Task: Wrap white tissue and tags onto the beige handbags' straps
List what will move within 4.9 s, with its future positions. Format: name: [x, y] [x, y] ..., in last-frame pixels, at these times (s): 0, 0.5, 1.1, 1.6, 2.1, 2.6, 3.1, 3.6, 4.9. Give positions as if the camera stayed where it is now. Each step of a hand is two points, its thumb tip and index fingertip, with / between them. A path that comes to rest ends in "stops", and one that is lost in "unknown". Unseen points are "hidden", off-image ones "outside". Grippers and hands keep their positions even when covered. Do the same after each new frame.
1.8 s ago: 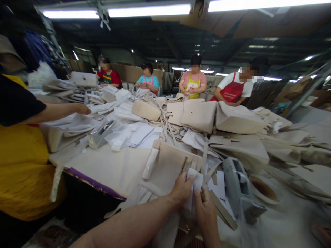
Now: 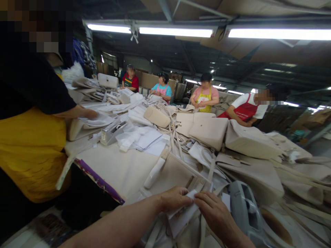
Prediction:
white tissue wrap: [185, 208] [186, 203] [187, 197] [188, 195] [188, 199] [187, 201] [189, 199] stops
left hand: [192, 203]/[194, 203] [195, 195]/[194, 201] [193, 194]/[193, 201] [193, 196]/[191, 201] [194, 198]/[192, 202] [192, 198]/[190, 202] [194, 199]/[191, 202] [191, 195]/[191, 200] [192, 196]/[192, 202]
right hand: [199, 205]/[194, 202] [194, 194]/[193, 197] [196, 190]/[193, 192] [197, 189]/[193, 190] outside [273, 228]/[269, 233] [197, 197]/[192, 191] [196, 193]/[194, 195] [284, 228]/[283, 234]

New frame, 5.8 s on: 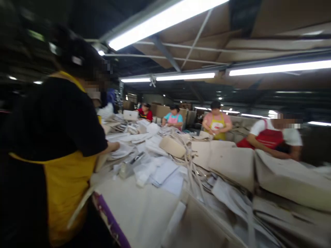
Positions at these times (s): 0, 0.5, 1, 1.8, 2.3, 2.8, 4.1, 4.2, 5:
beige handbag with straps: [199, 227] [187, 205] [193, 234] [194, 236] [192, 238] [190, 241] [187, 240] stops
left hand: [197, 216]/[203, 222] [184, 186]/[188, 193] outside outside outside outside outside outside outside

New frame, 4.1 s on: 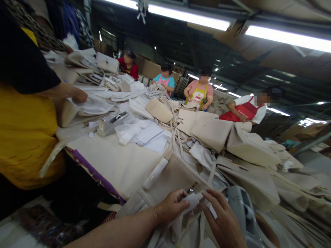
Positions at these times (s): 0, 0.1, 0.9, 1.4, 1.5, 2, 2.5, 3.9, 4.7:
left hand: [192, 204]/[190, 203] [192, 204]/[190, 203] [192, 207]/[191, 205] [190, 210]/[192, 204] [190, 211]/[193, 204] [190, 211]/[194, 198] [190, 210]/[194, 198] [189, 216]/[192, 204] [190, 208]/[188, 202]
right hand: [204, 206]/[203, 195] [203, 200]/[201, 192] [199, 186]/[197, 189] [196, 191]/[196, 199] [197, 191]/[197, 200] [197, 193]/[195, 197] [196, 194]/[195, 197] [192, 195]/[190, 196] [200, 201]/[190, 195]

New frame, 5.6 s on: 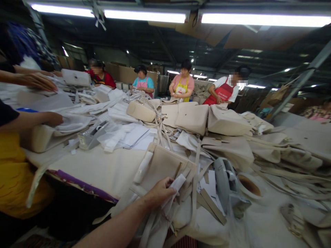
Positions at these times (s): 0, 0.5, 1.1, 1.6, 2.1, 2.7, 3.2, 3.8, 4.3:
white tissue wrap: [175, 189] [174, 190] [175, 192] [179, 184] [180, 185] stops
left hand: [175, 192]/[177, 186] [177, 187]/[178, 184] [174, 190]/[177, 181] [179, 190]/[179, 183] [179, 190]/[182, 184] [180, 191]/[182, 188] [182, 193]/[180, 189] [176, 199]/[182, 192] [177, 201]/[180, 195]

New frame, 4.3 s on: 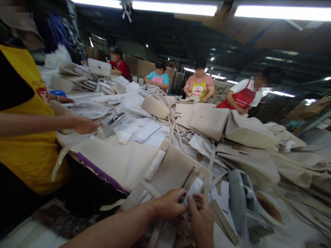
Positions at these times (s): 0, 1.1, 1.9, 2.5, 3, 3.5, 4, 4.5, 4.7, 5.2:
left hand: [189, 208]/[192, 202] [183, 202]/[190, 196] [191, 194]/[187, 192] [190, 194]/[188, 193] [190, 195]/[188, 194] [186, 198]/[189, 191] [183, 201]/[181, 178] [181, 205]/[178, 177] [179, 204]/[176, 175] [177, 205]/[178, 181]
right hand: [190, 195]/[192, 196] [192, 186]/[192, 189] [243, 201]/[245, 196] unknown

